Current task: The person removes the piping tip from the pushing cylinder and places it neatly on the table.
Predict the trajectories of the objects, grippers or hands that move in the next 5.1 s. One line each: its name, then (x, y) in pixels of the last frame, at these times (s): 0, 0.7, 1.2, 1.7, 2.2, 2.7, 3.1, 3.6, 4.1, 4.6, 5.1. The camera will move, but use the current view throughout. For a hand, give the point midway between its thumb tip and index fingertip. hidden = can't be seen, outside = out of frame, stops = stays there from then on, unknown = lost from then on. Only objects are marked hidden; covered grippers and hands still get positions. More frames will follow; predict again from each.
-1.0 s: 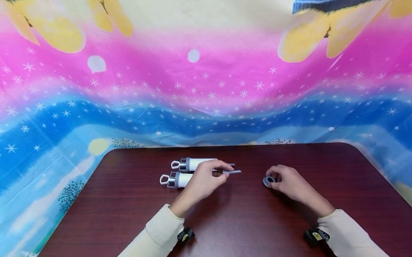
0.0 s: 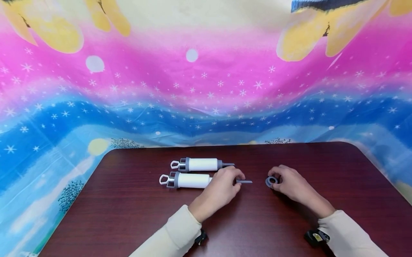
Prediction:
gray piping tip: (243, 181) (252, 183) (254, 184) (255, 184) (255, 184) (255, 185) (254, 185) (255, 185) (253, 185) stops
left hand: (246, 182) (251, 183) (254, 184) (254, 184) (254, 185) (254, 185) (254, 186) (255, 186) (254, 186) (235, 175) (206, 166)
right hand: (273, 182) (273, 181) (273, 182) (274, 183) (274, 183) (273, 183) (273, 183) (272, 183) (267, 179) (252, 169) (237, 166)

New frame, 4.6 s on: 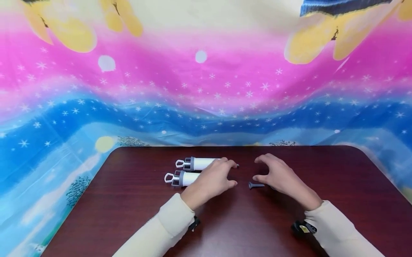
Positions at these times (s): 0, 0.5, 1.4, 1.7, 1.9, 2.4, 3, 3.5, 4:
white pushing cylinder: (200, 163) (200, 163) (201, 163) (201, 164) (202, 163) (203, 164) (204, 162) (207, 158) (211, 157)
gray screw ring: (224, 164) (224, 164) (224, 165) (224, 164) (224, 164) (224, 163) (225, 162) (230, 159) (237, 157)
left hand: (239, 175) (210, 165) (203, 162) (205, 163) (207, 163) (210, 164) (213, 163) (217, 160) (222, 159)
right hand: (256, 170) (242, 167) (224, 162) (222, 162) (221, 163) (220, 164) (221, 163) (225, 160) (232, 159)

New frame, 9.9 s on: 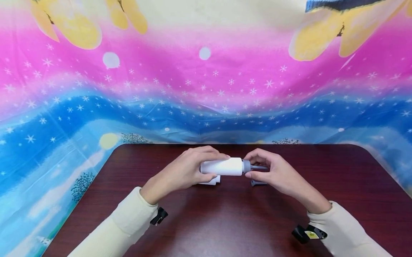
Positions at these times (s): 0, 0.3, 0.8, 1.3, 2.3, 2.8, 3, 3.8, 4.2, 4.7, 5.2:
white pushing cylinder: (214, 167) (215, 167) (214, 167) (215, 165) (207, 153) (203, 152) (203, 153) (205, 154) (205, 154) (205, 154) (200, 153)

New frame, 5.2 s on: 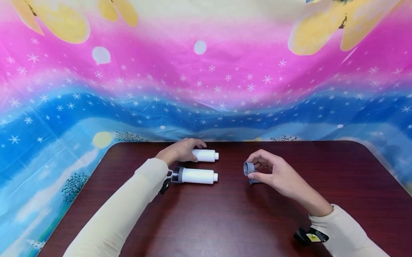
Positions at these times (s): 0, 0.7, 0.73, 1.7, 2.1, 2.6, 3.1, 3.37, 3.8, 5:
left hand: (205, 153) (208, 151) (209, 152) (242, 165) (249, 169) (250, 170) (250, 169) (251, 169) (253, 169) (251, 162)
right hand: (249, 169) (249, 168) (249, 168) (249, 168) (249, 169) (248, 168) (248, 167) (249, 166) (252, 168) (257, 167)

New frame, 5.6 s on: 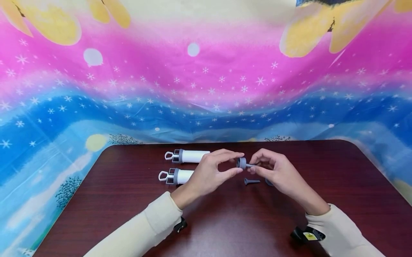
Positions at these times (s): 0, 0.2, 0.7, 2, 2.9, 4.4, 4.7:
gray screw ring: (242, 163) (243, 164) (243, 164) (242, 162) (244, 163) (257, 156) (261, 155)
gray piping tip: (248, 166) (249, 166) (249, 165) (248, 164) (249, 164) (240, 155) (242, 155)
left hand: (246, 163) (247, 164) (247, 165) (245, 162) (246, 163) (242, 154) (244, 156)
right hand: (252, 167) (251, 167) (250, 167) (248, 164) (246, 164) (260, 156) (264, 155)

